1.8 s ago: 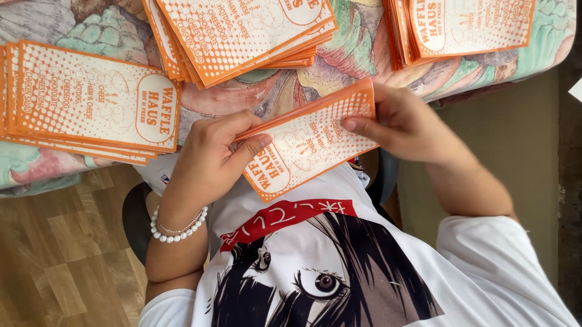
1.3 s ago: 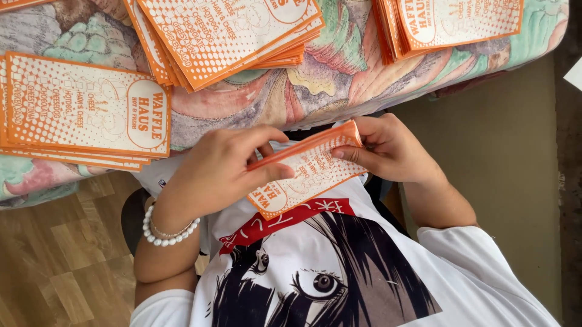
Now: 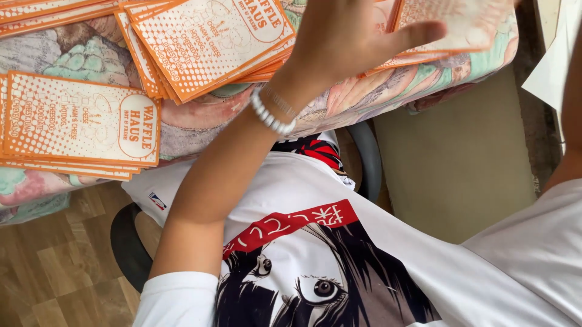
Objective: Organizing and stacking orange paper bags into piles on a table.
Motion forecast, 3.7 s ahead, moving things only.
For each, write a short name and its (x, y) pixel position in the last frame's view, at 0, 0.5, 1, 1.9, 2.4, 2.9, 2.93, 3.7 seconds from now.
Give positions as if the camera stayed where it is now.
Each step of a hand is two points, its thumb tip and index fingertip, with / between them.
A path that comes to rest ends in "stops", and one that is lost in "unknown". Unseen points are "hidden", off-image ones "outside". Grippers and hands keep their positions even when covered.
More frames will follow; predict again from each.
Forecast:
thick stack of orange paper bags: (409, 56) hidden hidden (428, 35) (442, 22) (442, 26) (441, 25) (423, 42)

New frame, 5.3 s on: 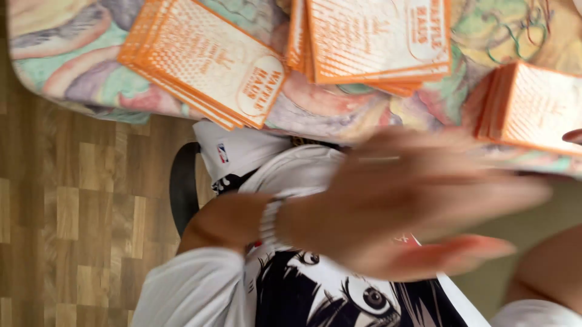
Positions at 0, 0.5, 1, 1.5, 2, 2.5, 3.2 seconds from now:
fanned pile of orange paper bags: (207, 62) (185, 74) (204, 122) (293, 148) (312, 153) (308, 156) (191, 83)
left hand: (482, 240)/(480, 191) (185, 112)/(141, 109) (209, 146)/(182, 116) (252, 150)/(259, 142) (276, 159)/(266, 129) (294, 168)/(285, 144) (167, 89)/(122, 53)

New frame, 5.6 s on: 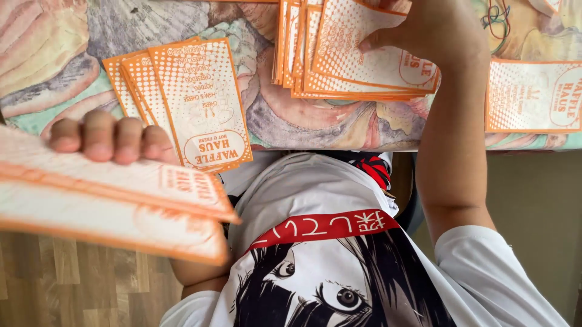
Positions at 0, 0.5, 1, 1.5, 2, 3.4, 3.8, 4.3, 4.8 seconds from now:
fanned pile of orange paper bags: (186, 104) (186, 104) (186, 104) (186, 104) (186, 104) (103, 114) (144, 70) (139, 68) (151, 51)
handful of orange paper bags: (114, 195) (187, 194) (193, 190) (183, 187) (193, 110) hidden hidden hidden hidden
left hand: (50, 144)/(73, 148) (148, 147)/(173, 141) (128, 149)/(185, 154) (129, 146)/(168, 152) (182, 122)/(161, 96) (151, 135)/(100, 115) (158, 86)/(124, 71) (137, 77)/(104, 52) (93, 59)/(62, 10)

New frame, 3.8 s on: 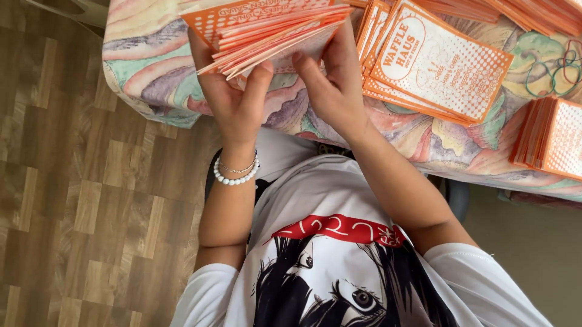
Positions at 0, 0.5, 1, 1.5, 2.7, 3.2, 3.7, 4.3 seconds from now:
fanned pile of orange paper bags: (273, 38) (267, 36) (284, 23) (432, 100) outside outside hidden hidden
left hand: (264, 58)/(242, 39) (251, 46)/(233, 19) (245, 19)/outside (372, 88)/(366, 62) unknown
right hand: (301, 48)/(307, 19) (303, 55)/(296, 21) (299, 43)/(296, 24) (419, 99)/(426, 102) outside outside outside (484, 74)/(558, 32)

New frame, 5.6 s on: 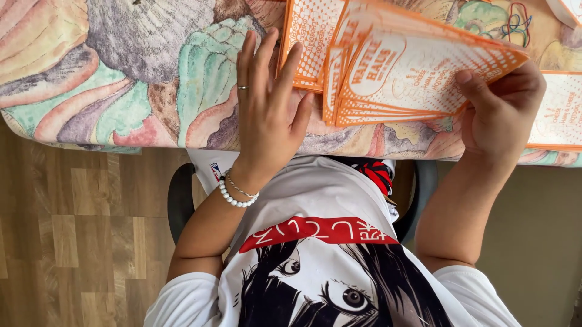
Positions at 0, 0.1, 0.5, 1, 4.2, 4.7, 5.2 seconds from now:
large loose pile of orange paper bags: (318, 41) (318, 41) (318, 41) (318, 41) (318, 41) (359, 52) (351, 63)
thin stack of orange paper bags: (418, 71) (416, 92) (384, 119) (379, 128) hidden hidden hidden
left hand: (309, 89)/(299, 46) (316, 116)/(286, 54) (328, 130)/(321, 100) (331, 128)/(322, 118) (526, 182)/(554, 77) (331, 99)/(325, 70) (328, 108)/(338, 77)
right hand: (458, 71)/(478, 62) (462, 87)/(488, 79) (414, 114)/(449, 79) (400, 127)/(436, 95) (564, 55)/outside (387, 72)/(439, 21) (357, 131)/(385, 32)

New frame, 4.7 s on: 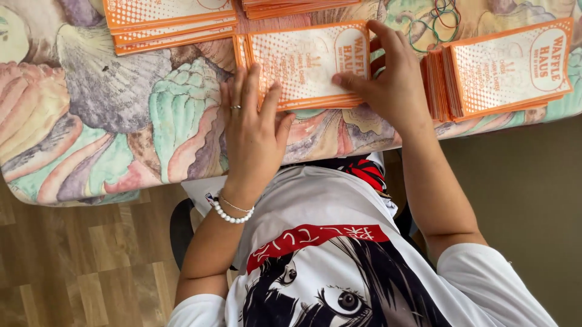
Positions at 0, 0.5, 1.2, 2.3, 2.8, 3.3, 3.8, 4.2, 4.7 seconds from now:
large loose pile of orange paper bags: (305, 67) (300, 78) (293, 103) (297, 103) (266, 96) (289, 105) stops
handful of orange paper bags: hidden hidden hidden hidden (325, 72) (291, 100) (190, 191) (213, 170) (244, 157)
few fanned orange paper bags: hidden hidden hidden hidden hidden hidden (333, 65) (347, 56) (329, 59)
left hand: (293, 112)/(280, 89) (292, 120)/(291, 92) (275, 135)/(295, 101) (234, 107)/(212, 87) (223, 81)/(213, 89) (270, 129)/(256, 121) (180, 175)/(182, 170) (190, 169)/(190, 166) (229, 159)/(219, 126)
right hand: (336, 78)/(368, 25) (320, 135)/(321, 45) (323, 110)/(312, 60) (324, 80)/(319, 48) (337, 64)/(362, 65) (303, 113)/(313, 105) (352, 50)/(371, 51) (369, 35)/(404, 58) (351, 63)/(359, 58)

